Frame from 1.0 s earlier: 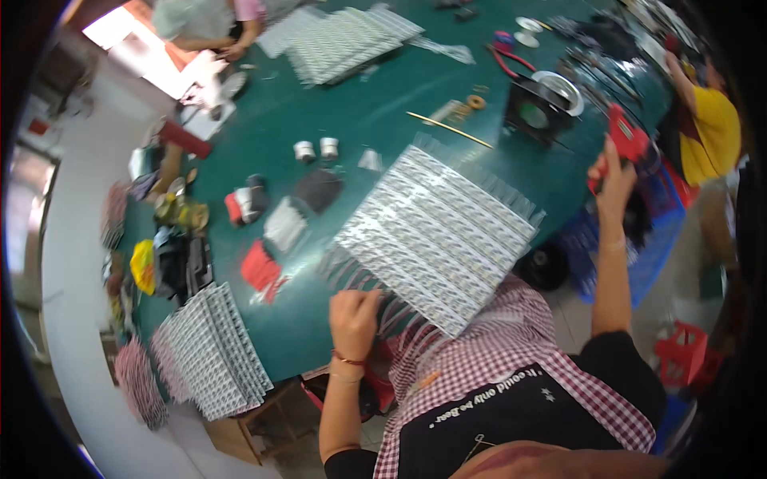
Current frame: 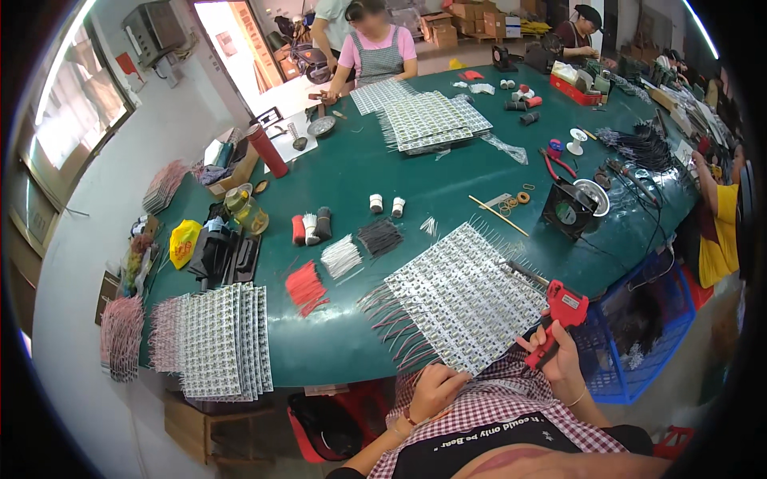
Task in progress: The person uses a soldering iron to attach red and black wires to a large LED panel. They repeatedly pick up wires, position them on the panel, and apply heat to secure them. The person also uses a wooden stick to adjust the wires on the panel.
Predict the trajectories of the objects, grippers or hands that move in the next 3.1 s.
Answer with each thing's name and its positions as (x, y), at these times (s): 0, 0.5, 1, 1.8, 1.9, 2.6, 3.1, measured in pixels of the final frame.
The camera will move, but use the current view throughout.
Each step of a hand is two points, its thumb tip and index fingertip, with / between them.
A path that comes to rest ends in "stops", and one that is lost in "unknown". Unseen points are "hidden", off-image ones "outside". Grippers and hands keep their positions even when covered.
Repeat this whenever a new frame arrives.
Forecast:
red soldering gun: (561, 307) (556, 309) (561, 300) (572, 297) (566, 297) (504, 326) (493, 335)
left hand: (461, 382)/(469, 375) (460, 398)/(469, 390) (463, 394)/(471, 386) (460, 384)/(467, 378) (456, 376)/(463, 369) (476, 360)/(477, 354) (477, 362)/(474, 359)
right hand: (558, 320)/(546, 314) (551, 323)/(541, 315) (557, 314)/(546, 305) (567, 312)/(554, 303) (560, 315)/(548, 303) (482, 362)/(486, 351) (481, 364)/(487, 341)

